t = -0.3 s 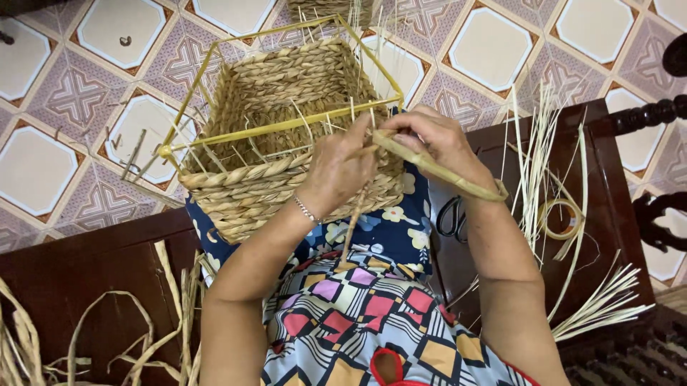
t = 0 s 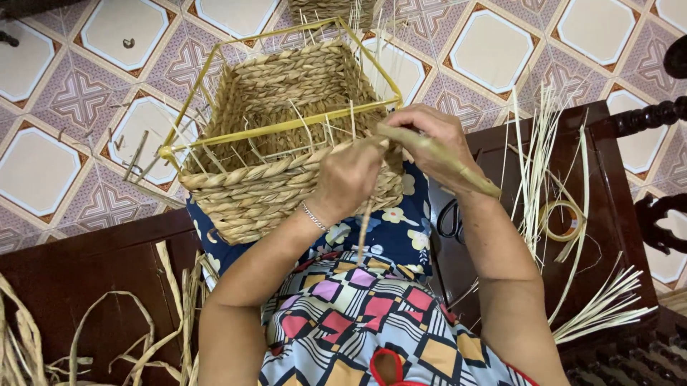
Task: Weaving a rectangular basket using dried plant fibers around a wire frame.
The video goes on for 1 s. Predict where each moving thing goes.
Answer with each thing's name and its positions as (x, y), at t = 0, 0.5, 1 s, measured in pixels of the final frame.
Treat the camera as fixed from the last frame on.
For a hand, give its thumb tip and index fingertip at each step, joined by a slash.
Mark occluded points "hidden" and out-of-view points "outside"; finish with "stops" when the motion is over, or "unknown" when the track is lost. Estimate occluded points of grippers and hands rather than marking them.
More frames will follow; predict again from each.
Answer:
long flat dried fiber strand: (440, 157) (210, 160) (233, 211)
short twisted dried fiber strand: (366, 218) (388, 207) (376, 210)
left hand: (380, 153)/(377, 147) (344, 147)/(345, 126) (330, 180)/(337, 155)
right hand: (383, 135)/(382, 130) (385, 137)/(377, 133) (372, 123)/(380, 117)

